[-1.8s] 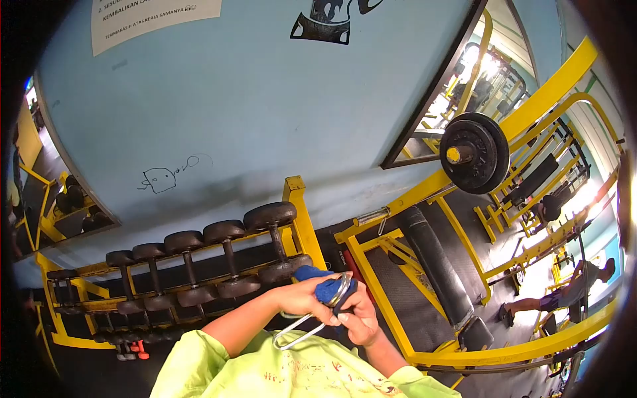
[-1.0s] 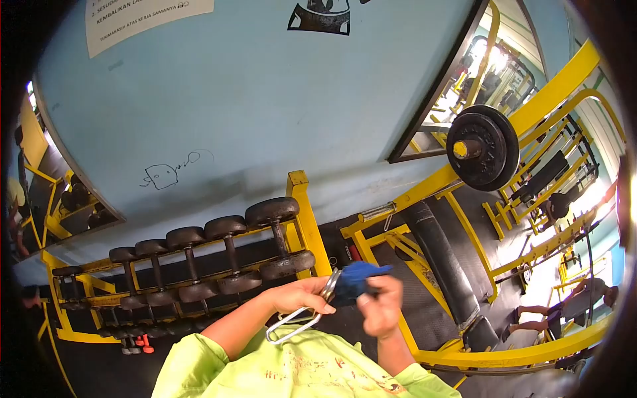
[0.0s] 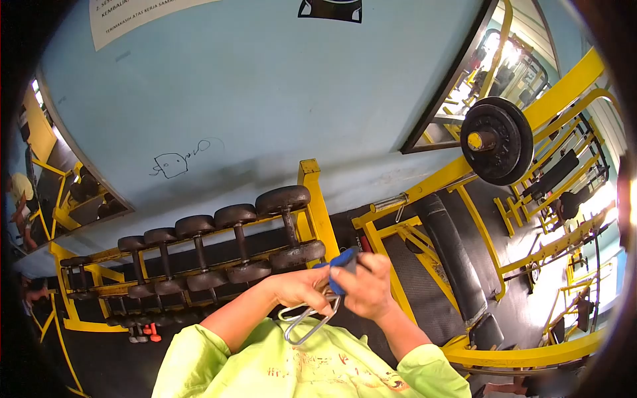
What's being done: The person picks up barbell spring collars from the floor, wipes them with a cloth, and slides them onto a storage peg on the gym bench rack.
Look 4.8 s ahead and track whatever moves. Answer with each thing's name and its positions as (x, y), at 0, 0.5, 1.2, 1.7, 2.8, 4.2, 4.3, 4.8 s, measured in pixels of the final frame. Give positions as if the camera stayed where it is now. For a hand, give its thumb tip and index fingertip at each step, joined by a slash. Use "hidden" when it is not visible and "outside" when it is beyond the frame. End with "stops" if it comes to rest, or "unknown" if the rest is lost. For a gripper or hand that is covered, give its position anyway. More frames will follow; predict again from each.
blue and grey cloth: (341, 269) (345, 273) (335, 267) (325, 275) (330, 288) (298, 285) (308, 291) (365, 290)
chrome spring collar: (317, 308) (309, 281) (325, 257) (309, 246) (302, 247) (302, 250) (299, 246) (372, 265)
left hand: (327, 316)/(353, 286) (326, 277)/(336, 265) (326, 272)/(317, 266) (292, 229)/(301, 244) (278, 221)/(290, 243) (281, 221)/(293, 234) (276, 213)/(285, 227) (373, 255)/(371, 260)
right hand: (348, 284)/(335, 270) (356, 268)/(357, 244) (331, 260)/(332, 247) (314, 290)/(312, 271) (337, 297)/(350, 274) (311, 301)/(306, 272) (322, 307)/(311, 290) (351, 294)/(354, 284)

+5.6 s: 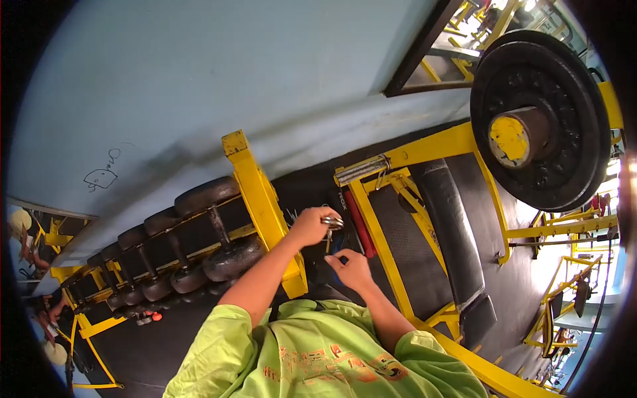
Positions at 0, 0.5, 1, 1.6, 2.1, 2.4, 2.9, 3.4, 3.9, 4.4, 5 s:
blue and grey cloth: (339, 257) (349, 253) (340, 224) (326, 215) (356, 201) (353, 221) (356, 199) (360, 205) (324, 240) (321, 247) (319, 261)
chrome spring collar: (330, 228) (338, 211) (331, 189) (339, 186) (377, 170) (375, 172) (372, 169) (382, 165) stops
chrome spring collar: hidden hidden hidden hidden (312, 237) (312, 237) (312, 237) (312, 237) (312, 237) (312, 237) (315, 249)
left hand: (327, 222)/(338, 218) (338, 204)/(343, 196) (321, 215)/(314, 192) (310, 233)/(305, 212) (310, 251)/(306, 232) (307, 251)/(306, 232) (310, 235)/(315, 223) (308, 237)/(312, 226) (302, 234)/(298, 227) (301, 245)/(298, 239) (303, 244)/(303, 235)
right hand: (327, 260)/(336, 257) (331, 227)/(341, 219) (332, 203)/(341, 204) (340, 195)/(347, 196) (367, 181)/(378, 185) (361, 201)/(367, 210) (364, 179)/(369, 161) (369, 187)/(377, 166) (324, 232)/(327, 221) (318, 245)/(323, 235) (316, 251)/(320, 252)

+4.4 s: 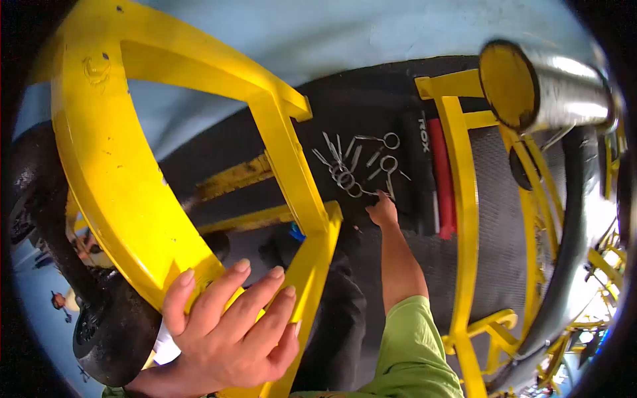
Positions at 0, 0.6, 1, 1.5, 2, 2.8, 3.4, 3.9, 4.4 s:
blue and grey cloth: (371, 214) (364, 239) outside hidden hidden hidden hidden hidden hidden
chrome spring collar: (361, 191) (360, 217) outside hidden hidden hidden hidden hidden hidden
left hand: (282, 326)/(276, 302) (290, 324)/(290, 303) unknown
right hand: (367, 210)/(379, 192) (362, 222)/(368, 221) outside unknown

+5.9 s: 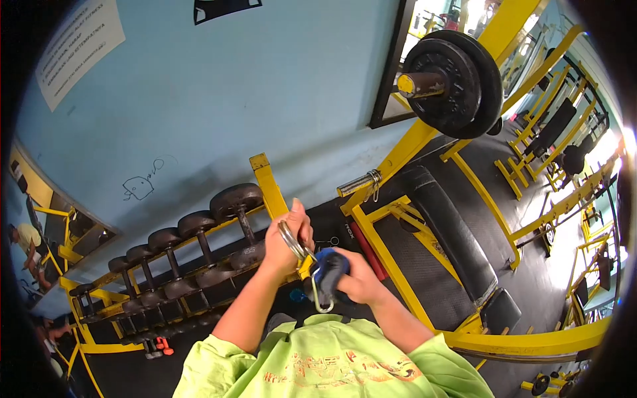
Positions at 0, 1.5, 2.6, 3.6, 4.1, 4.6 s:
blue and grey cloth: (330, 271) (335, 260) (337, 262) (345, 302) (342, 278) (354, 290)
chrome spring collar: (303, 255) (314, 235) (320, 249) (256, 223) (324, 269) (345, 233)
left hand: (294, 200)/(300, 236) (277, 218)/(291, 199) (316, 220)/(322, 220) (230, 167)/(223, 187) (336, 260)/(321, 252) (336, 210)/(338, 210)
right hand: (329, 279)/(317, 266) (329, 253)/(336, 244) (335, 267)/(336, 257) (341, 304)/(336, 295) (335, 281)/(332, 266) (344, 272)/(343, 274)

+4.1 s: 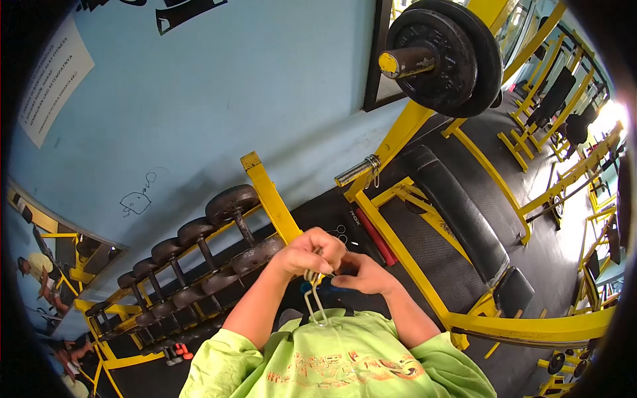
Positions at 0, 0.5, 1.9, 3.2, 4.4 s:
blue and grey cloth: (340, 279) (356, 288) (359, 208) (349, 267) (294, 314)
chrome spring collar: (315, 279) (337, 223) (353, 161) hidden (359, 174)
chrome spring collar: (342, 240) (342, 240) (342, 240) (342, 240) (316, 268)
left hand: (326, 267)/(311, 258) (327, 209)/(331, 207) (320, 235)/(320, 218) (318, 239)/(320, 228) (311, 257)/(326, 246)
right hand: (333, 283)/(330, 267) (345, 270)/(343, 272) (358, 190)/(365, 195) (346, 260)/(354, 255) (303, 305)/(304, 308)

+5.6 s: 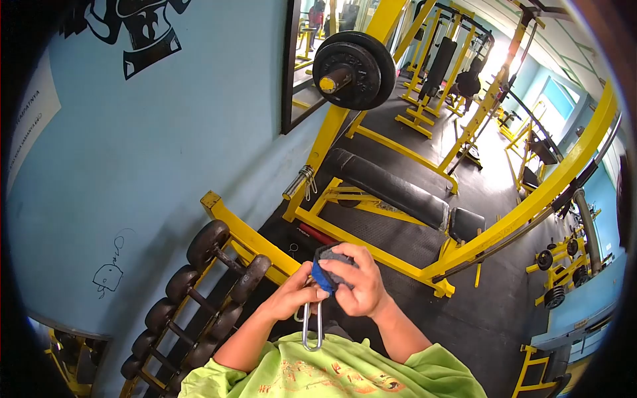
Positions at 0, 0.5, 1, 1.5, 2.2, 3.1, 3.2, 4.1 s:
blue and grey cloth: (330, 269) (344, 265) (373, 256) (322, 297) (298, 282) (307, 270) (303, 278) (336, 263)
chrome spring collar: (314, 301) (314, 281) (342, 264) (314, 221) (305, 235) (311, 217) (299, 213) (296, 246)
left hand: (325, 292)/(324, 278) (311, 293)/(326, 276) (345, 280)/(324, 279) (301, 231)/(305, 249) (274, 262)/(290, 266) (280, 250)/(301, 240) (270, 246)/(295, 238) (311, 256)/(280, 245)
right hand: (341, 284)/(326, 263) (349, 261)/(341, 238) (366, 257)/(386, 240) (328, 287)/(339, 273) (299, 294)/(293, 278) (309, 281)/(305, 263) (305, 292)/(302, 278) (345, 250)/(349, 244)

